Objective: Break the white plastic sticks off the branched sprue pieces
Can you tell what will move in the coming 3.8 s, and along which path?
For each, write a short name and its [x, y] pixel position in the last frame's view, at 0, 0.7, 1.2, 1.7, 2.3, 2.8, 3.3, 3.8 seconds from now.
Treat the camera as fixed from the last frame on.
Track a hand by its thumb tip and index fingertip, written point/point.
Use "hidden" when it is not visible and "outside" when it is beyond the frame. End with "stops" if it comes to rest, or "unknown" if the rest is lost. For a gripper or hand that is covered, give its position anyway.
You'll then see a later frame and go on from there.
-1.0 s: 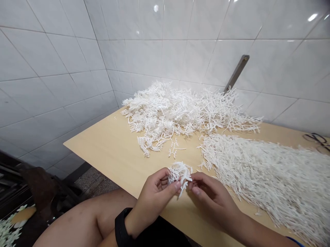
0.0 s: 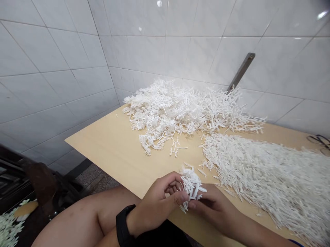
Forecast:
white branched plastic sprue: [191, 185] [196, 181] [203, 192] [209, 205] [197, 181] [198, 186] [203, 203] [209, 208]
left hand: [191, 193]/[186, 193] [186, 183]/[195, 201] [183, 175]/[187, 194] [179, 172]/[183, 182] [190, 184]/[196, 205] [193, 190]/[194, 213] [187, 184]/[199, 199] [181, 173]/[190, 182]
right hand: [188, 207]/[190, 215] [195, 195]/[198, 211] [202, 209]/[198, 220] [203, 205]/[202, 221] [195, 197]/[201, 217] [193, 201]/[201, 219] [200, 218]/[208, 239] [197, 220]/[197, 231]

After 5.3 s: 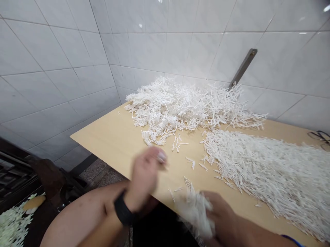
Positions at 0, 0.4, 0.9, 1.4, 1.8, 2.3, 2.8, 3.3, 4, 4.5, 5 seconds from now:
white branched plastic sprue: [196, 209] [203, 173] [196, 174] [183, 179] [200, 172] [195, 177] [193, 186] [191, 188] [192, 195] [202, 210] [210, 203]
left hand: [156, 148]/[159, 159] [172, 161]/[172, 160] [194, 178]/[195, 177] [164, 164]/[165, 169] [141, 149]/[143, 149] [169, 165]/[174, 158] [185, 179]/[185, 182] [165, 169]/[167, 177] [183, 185]/[183, 188] [189, 185]/[182, 201] [150, 148]/[145, 165]
right hand: [198, 222]/[199, 234] [199, 185]/[199, 204] [192, 189]/[194, 205] [197, 195]/[208, 212] [208, 186]/[204, 201] [198, 188]/[194, 200] [196, 198]/[202, 213] [204, 193]/[219, 215] [192, 192]/[191, 189] [190, 193]/[203, 208] [199, 190]/[218, 206]

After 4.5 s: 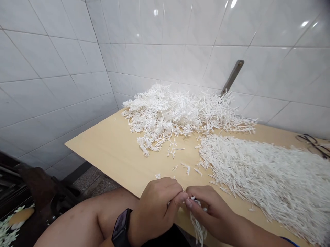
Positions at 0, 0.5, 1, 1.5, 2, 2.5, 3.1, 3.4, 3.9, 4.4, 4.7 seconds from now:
white branched plastic sprue: [196, 216] [204, 209] [195, 197] [192, 188] [191, 195] [188, 199] [198, 213] [199, 202] [191, 194] [197, 211] [208, 212]
left hand: [182, 191]/[177, 208] [145, 154]/[140, 172] [167, 166]/[170, 166] [179, 180]/[182, 173] [183, 182]/[179, 194] [194, 196]/[182, 201] [167, 193]/[159, 209] [155, 170]/[163, 167] [207, 210]/[187, 191] [182, 183]/[180, 201] [137, 151]/[137, 163]
right hand: [184, 199]/[197, 214] [193, 196]/[211, 212] [190, 184]/[185, 191] [194, 179]/[187, 173] [191, 183]/[186, 189] [189, 189]/[186, 192] [196, 200]/[209, 215] [193, 181]/[193, 196] [191, 183]/[194, 190] [189, 190]/[202, 207] [197, 186]/[207, 206]

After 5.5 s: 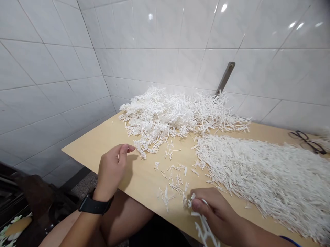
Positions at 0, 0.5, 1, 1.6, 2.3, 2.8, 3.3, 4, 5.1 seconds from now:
white branched plastic sprue: [201, 220] [185, 198] [201, 104] hidden hidden hidden hidden hidden hidden
left hand: [133, 152]/[140, 155] [160, 173]/[162, 161] [171, 180]/[174, 165] [133, 163]/[143, 155] [137, 164]/[147, 158] [140, 164]/[149, 159] [142, 164]/[150, 162] [144, 163]/[151, 163] [146, 164]/[152, 165]
right hand: [191, 199]/[203, 216] [190, 188]/[181, 192] [199, 100]/[199, 91] [173, 181]/[164, 166] [195, 172]/[190, 158] [199, 184]/[190, 169] [222, 170]/[225, 146] [200, 180]/[198, 154] [272, 132]/[267, 137]

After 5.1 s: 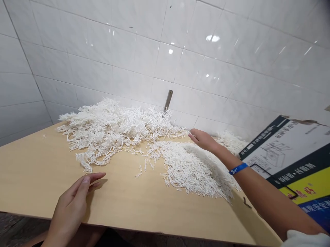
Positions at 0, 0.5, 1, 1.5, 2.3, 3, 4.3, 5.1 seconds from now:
left hand: [91, 175]/[101, 176] [93, 175]/[101, 176] [96, 175]/[103, 178] [97, 175]/[104, 178] [96, 177]/[104, 179] [96, 177]/[104, 179] [110, 181]/[114, 183] [110, 183]/[112, 182]
right hand: [188, 136]/[188, 139] [193, 143]/[192, 145] [186, 145]/[184, 143] [147, 153]/[153, 141] [146, 151]/[150, 143] [136, 167]/[134, 150] [147, 194]/[142, 160] [137, 186]/[139, 178]

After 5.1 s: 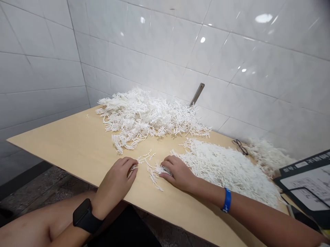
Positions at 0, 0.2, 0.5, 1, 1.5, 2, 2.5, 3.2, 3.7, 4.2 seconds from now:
small bunch of white plastic sticks: [163, 169] [163, 167] [207, 131] hidden hidden hidden hidden hidden hidden hidden
handful of white plastic sticks: hidden hidden hidden hidden [194, 161] [194, 148] [247, 142] hidden hidden hidden
right hand: [160, 175]/[161, 169] [163, 169]/[167, 172] [205, 133]/[206, 139] [197, 159]/[200, 141] [191, 160]/[191, 159] [193, 147]/[194, 149] [243, 141]/[242, 140] [214, 150]/[212, 135] [182, 146]/[185, 139] [169, 166]/[169, 151]

